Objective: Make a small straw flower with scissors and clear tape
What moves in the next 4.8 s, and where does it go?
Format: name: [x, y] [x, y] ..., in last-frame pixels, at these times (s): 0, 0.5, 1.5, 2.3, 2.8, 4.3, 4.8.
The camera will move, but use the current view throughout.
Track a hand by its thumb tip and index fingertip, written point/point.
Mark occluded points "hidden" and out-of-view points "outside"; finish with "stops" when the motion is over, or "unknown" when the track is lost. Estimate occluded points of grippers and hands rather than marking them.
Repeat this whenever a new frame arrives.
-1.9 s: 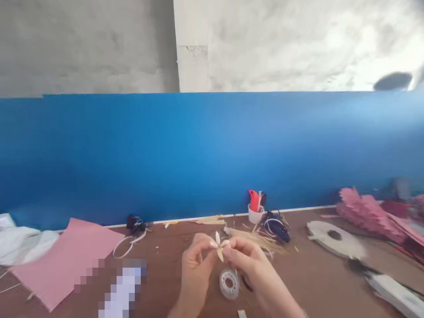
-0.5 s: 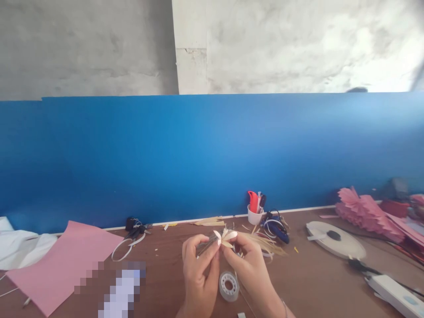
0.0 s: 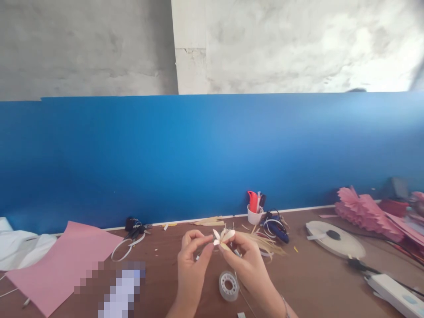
small straw flower: [221, 240] [217, 246] [221, 251] [216, 251] [216, 249] [206, 256] [205, 255]
black-handled scissors: [246, 277] [246, 277] [246, 277] [246, 277] [240, 261] [235, 284] [235, 285]
left hand: [212, 244]/[214, 240] [214, 249]/[216, 253] [215, 253]/[219, 258] [216, 251]/[217, 261] [212, 249]/[215, 257] [208, 257]/[208, 264] [208, 257]/[209, 265]
right hand: [220, 243]/[222, 250] [220, 251]/[221, 259] [222, 247]/[233, 257] [224, 247]/[230, 256] [251, 277]/[244, 272] [241, 305]/[231, 293] [243, 311]/[233, 295]

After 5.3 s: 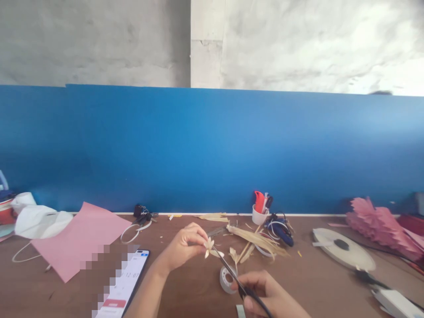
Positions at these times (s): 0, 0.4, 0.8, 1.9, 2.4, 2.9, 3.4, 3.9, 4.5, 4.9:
small straw flower: [210, 247] [210, 248] [210, 248] [208, 246] [221, 251] [220, 247] [219, 236] [221, 233] [217, 234] [218, 237]
black-handled scissors: [237, 279] [238, 281] [238, 282] [242, 279] [245, 262] [241, 250] stops
left hand: [211, 249]/[212, 256] [211, 250]/[212, 257] [212, 250]/[212, 258] [211, 248]/[210, 255] [221, 252]/[218, 260] [218, 247]/[217, 260] [215, 240]/[220, 247] [215, 241]/[223, 237] [218, 239]/[214, 237] [208, 236]/[210, 237]
right hand: [245, 302]/[234, 290] [244, 307]/[234, 293] [245, 308]/[235, 294] [244, 302]/[236, 287] [252, 275]/[252, 269] [235, 250]/[230, 250] [220, 243]/[222, 241] [224, 240]/[223, 248] [222, 242]/[218, 247] [224, 240]/[221, 247]

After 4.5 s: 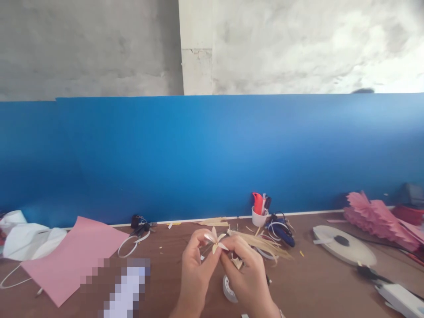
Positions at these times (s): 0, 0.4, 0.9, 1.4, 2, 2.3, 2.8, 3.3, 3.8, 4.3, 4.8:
left hand: [217, 246]/[214, 244] [207, 244]/[209, 245] [208, 239]/[209, 245] [210, 247]/[212, 247] [206, 248]/[215, 250] [207, 250]/[216, 247] [211, 246]/[210, 252] [204, 252]/[215, 254] [208, 256]/[214, 255] [209, 250]/[215, 255] [210, 254]/[218, 257]
right hand: [222, 249]/[218, 254] [224, 247]/[221, 254] [223, 250]/[220, 239] [222, 247]/[222, 252] [224, 249]/[223, 254] [225, 249]/[225, 254] [227, 248]/[225, 253] [222, 250]/[223, 259] [224, 252]/[224, 258] [223, 250]/[224, 255] [226, 251]/[227, 255]

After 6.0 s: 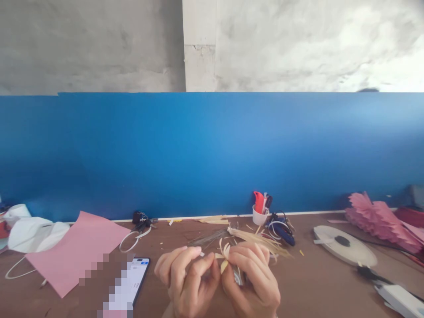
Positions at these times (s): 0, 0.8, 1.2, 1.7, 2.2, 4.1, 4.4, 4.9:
small straw flower: [224, 256] [223, 240] [221, 239] [224, 237] [217, 239] [198, 229] stops
black-handled scissors: [242, 255] [242, 255] [242, 255] hidden hidden [242, 252] [222, 267] [220, 266]
left hand: [211, 254]/[212, 259] [220, 241]/[223, 254] [224, 245]/[222, 258] [219, 243]/[222, 241] [214, 244]/[217, 247] [195, 230]/[196, 231] stops
right hand: [231, 260]/[226, 264] [227, 243]/[224, 245] [226, 245]/[222, 247] [229, 244]/[225, 243] [230, 243]/[226, 236] [246, 259]/[236, 251] [226, 284]/[215, 275] [219, 285]/[214, 274]

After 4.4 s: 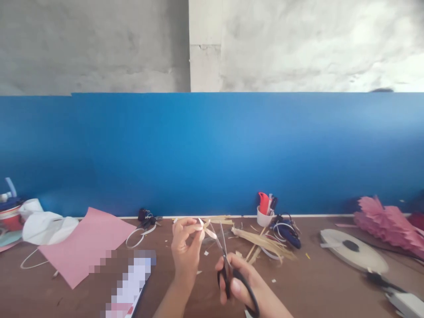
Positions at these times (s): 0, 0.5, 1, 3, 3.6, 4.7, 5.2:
black-handled scissors: [227, 266] [226, 265] [225, 265] [233, 268] [233, 270] [248, 260] hidden
left hand: [200, 230]/[202, 230] [200, 230]/[201, 230] [197, 228]/[198, 228] [198, 227]/[199, 227] [200, 228]/[203, 230] [202, 228]/[203, 231] [216, 234]/[214, 244]
right hand: [232, 282]/[220, 274] [225, 283]/[219, 273] [222, 283]/[218, 274] [228, 289]/[226, 275] [228, 292]/[226, 282] [244, 267]/[244, 255] unknown

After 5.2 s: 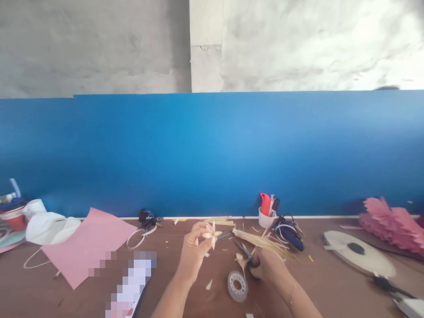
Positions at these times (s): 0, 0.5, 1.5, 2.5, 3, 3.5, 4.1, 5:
small straw flower: [213, 235] [225, 241] [244, 233] [262, 226] [261, 226] [260, 228] [235, 236] [231, 231]
roll of clear tape: [237, 285] [237, 285] [237, 285] [237, 285] [237, 285] [239, 276] [238, 266] [237, 259]
thin wire stem: [256, 305] [256, 305] [256, 305] [256, 305] [256, 305] [247, 298] [239, 295] [239, 284]
left hand: [216, 236]/[214, 245] [226, 244]/[225, 250] [227, 256]/[228, 240] [253, 288]/[250, 271] [240, 267]/[235, 273] [244, 254]/[240, 261] [234, 243]/[229, 248] [230, 235]/[228, 242]

